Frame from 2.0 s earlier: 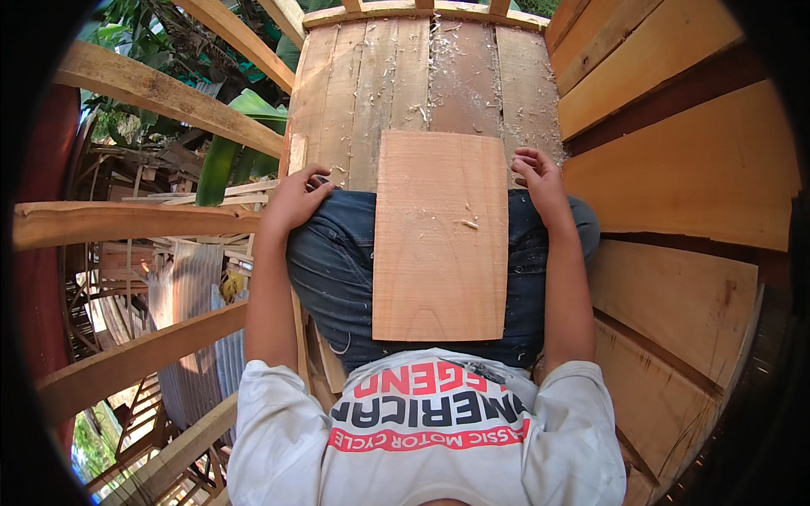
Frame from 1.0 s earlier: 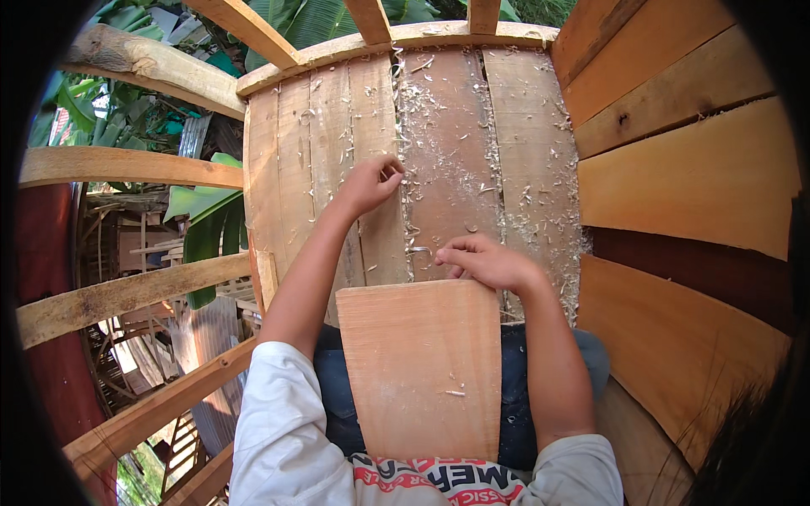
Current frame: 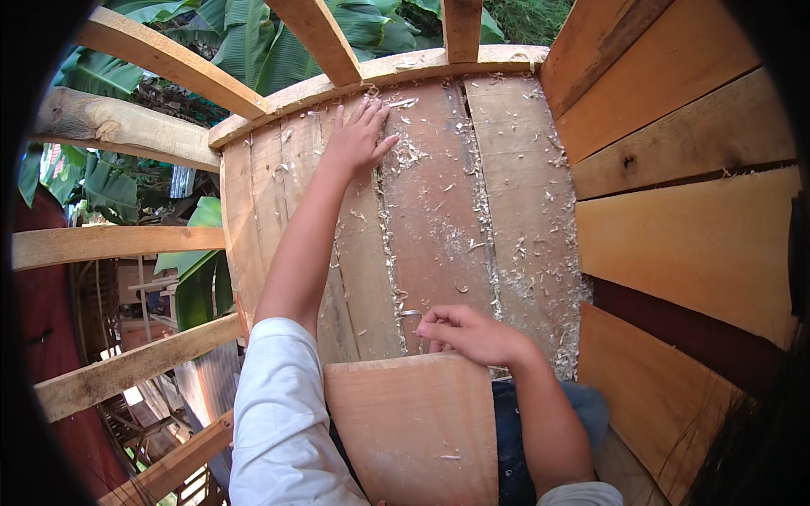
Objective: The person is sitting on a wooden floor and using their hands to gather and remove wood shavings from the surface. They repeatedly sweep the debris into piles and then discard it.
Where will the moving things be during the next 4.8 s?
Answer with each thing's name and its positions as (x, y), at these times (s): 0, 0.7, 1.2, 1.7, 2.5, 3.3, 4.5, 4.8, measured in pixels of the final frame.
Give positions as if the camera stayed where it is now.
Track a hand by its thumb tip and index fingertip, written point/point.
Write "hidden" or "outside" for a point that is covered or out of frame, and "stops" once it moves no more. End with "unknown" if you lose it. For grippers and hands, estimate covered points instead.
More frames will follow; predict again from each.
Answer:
pale wood shavings: (396, 139) (393, 138) (389, 130) (393, 132) (370, 119) (362, 118) (342, 105) (377, 109)
left hand: (396, 137)/(384, 105) (389, 124)/(368, 99) (385, 115)/(364, 103) (388, 126)/(382, 107) (392, 123)/(373, 103) (394, 163)/(376, 128) (356, 114)/(320, 99) (404, 117)/(368, 96)
right hand: (417, 328)/(422, 339) (419, 329)/(420, 335) (417, 329)/(418, 334) (415, 327)/(418, 331) (415, 327)/(415, 328) (450, 263)/(449, 273) (442, 275)/(444, 279) (441, 276)/(444, 282)

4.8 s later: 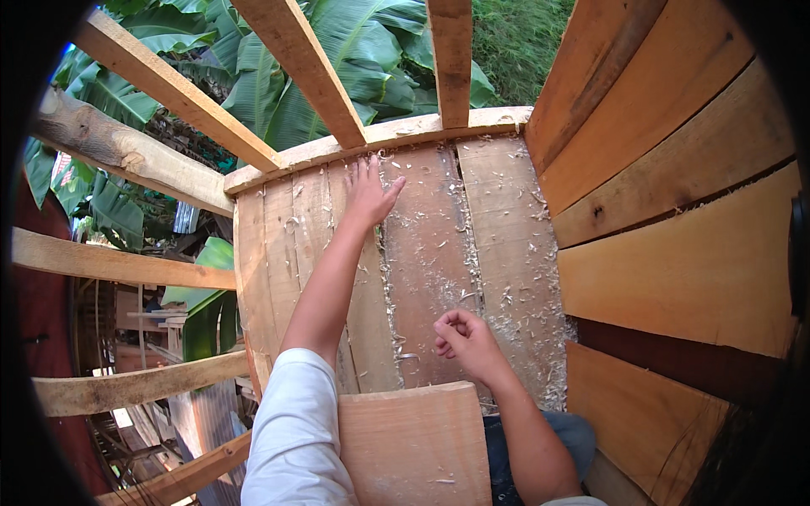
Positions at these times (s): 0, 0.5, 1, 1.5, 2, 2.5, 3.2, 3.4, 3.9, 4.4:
pale wood shavings: (376, 171) (381, 169) (379, 167) (373, 172) (520, 198) (437, 171) (529, 192) (489, 216) (478, 253) (540, 301)
left hand: (400, 179)/(368, 158) (392, 185)/(374, 158) (415, 191)/(403, 162) (383, 184)/(366, 158) (366, 250)/(360, 213) (363, 257)/(352, 226) stops
right hand: (433, 323)/(436, 329) (430, 326)/(432, 330) (429, 327)/(431, 332) (428, 328)/(431, 331) (489, 211)/(500, 195) (412, 174)/(427, 149) (487, 194)/(507, 168) (469, 224)/(478, 193) (459, 262)/(462, 228) (506, 281)/(527, 250)

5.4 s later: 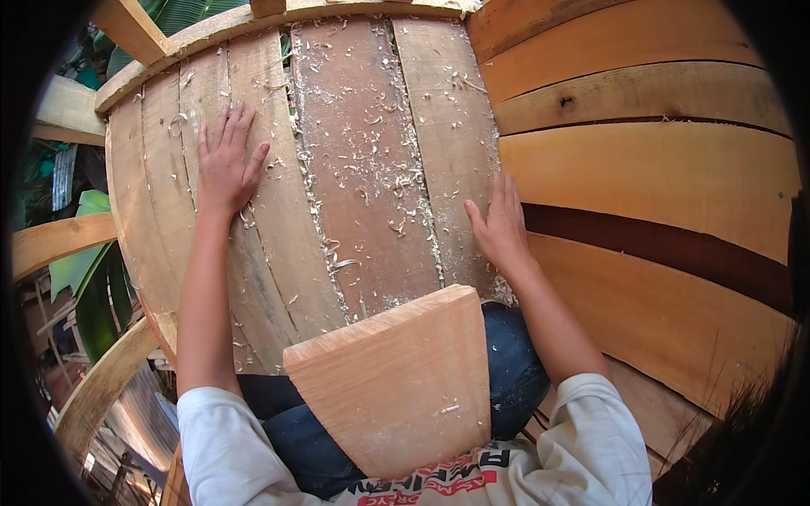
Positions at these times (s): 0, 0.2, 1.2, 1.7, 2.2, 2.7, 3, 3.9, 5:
pale wood shavings: (491, 221) (444, 222) (490, 272) (481, 275) (462, 271) (450, 258) (436, 245) (393, 196) (374, 184)
right hand: (461, 202)/(489, 172) (430, 217)/(458, 186) (488, 269)/(486, 281) (487, 294)/(490, 301) (466, 296)/(465, 302) (460, 302)/(463, 300) (448, 254)/(449, 259) (417, 230)/(421, 223) (388, 204)/(392, 208)

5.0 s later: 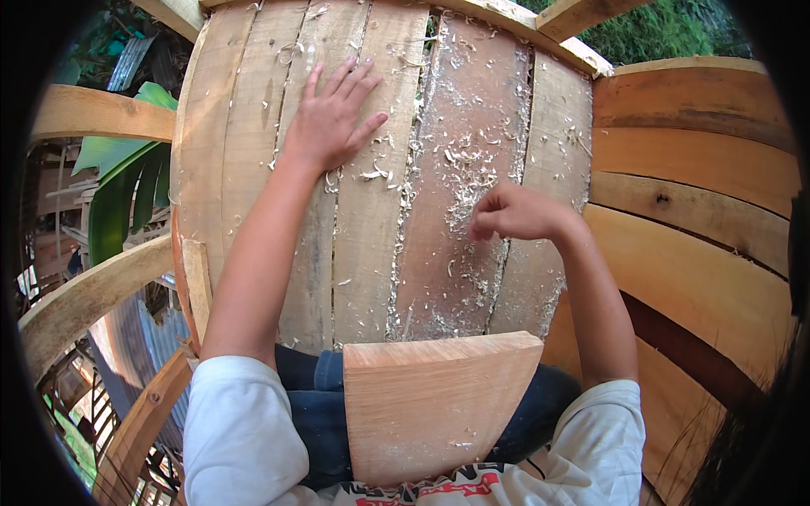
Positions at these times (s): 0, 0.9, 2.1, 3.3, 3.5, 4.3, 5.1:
pale wood shavings: (468, 200) (445, 91) (430, 45) (433, 38) (428, 43) (436, 47) (437, 67)
right hand: (476, 225)/(475, 229) (441, 106)/(456, 106) (432, 52)/(442, 7) (449, 45)/(447, 7) (449, 50)/(436, 11) (450, 47)/(442, 23) (479, 223)/(497, 183)

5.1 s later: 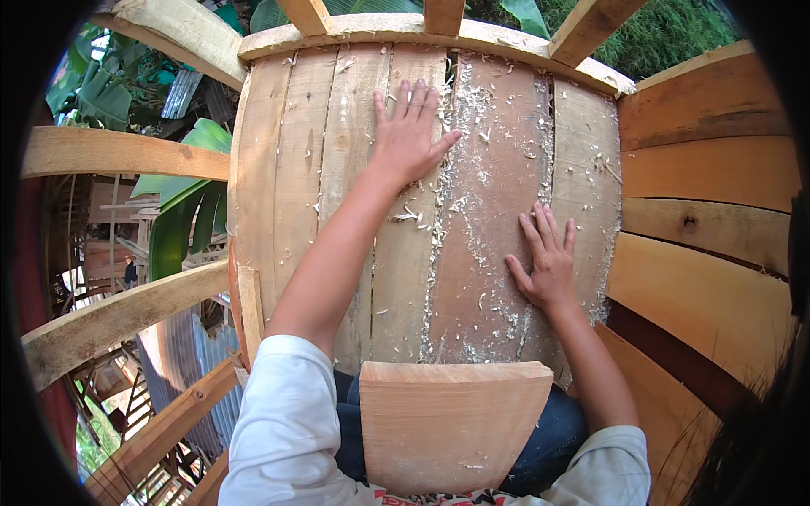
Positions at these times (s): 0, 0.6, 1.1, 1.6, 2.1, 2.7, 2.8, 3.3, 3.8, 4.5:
pale wood shavings: (458, 108) (465, 106) (456, 108) (460, 92) (460, 96) (471, 94) (471, 96) stops
left hand: (457, 131)/(432, 85) (457, 164)/(464, 125) (439, 146)/(418, 102) (466, 100)/(441, 75) (447, 93)/(430, 60) (464, 87)/(456, 41) (466, 89)/(455, 46) (458, 98)/(447, 73) (458, 87)/(454, 56) (466, 96)/(462, 64)

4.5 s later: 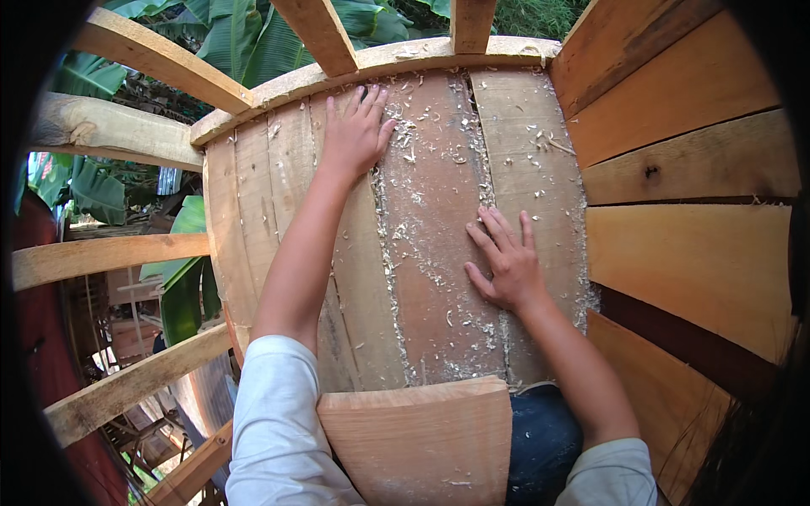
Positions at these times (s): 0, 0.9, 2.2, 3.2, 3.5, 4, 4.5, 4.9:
pale wood shavings: (394, 126) (375, 122) (371, 133) (399, 226) (394, 241) (389, 250) (398, 273) (402, 304)
left hand: (392, 122)/(381, 92) (386, 129)/(379, 99) (368, 136)/(365, 128) (397, 173)/(390, 149) (384, 267)/(385, 259) (379, 248)/(374, 244) (398, 299)/(390, 296) (393, 329)/(389, 323)

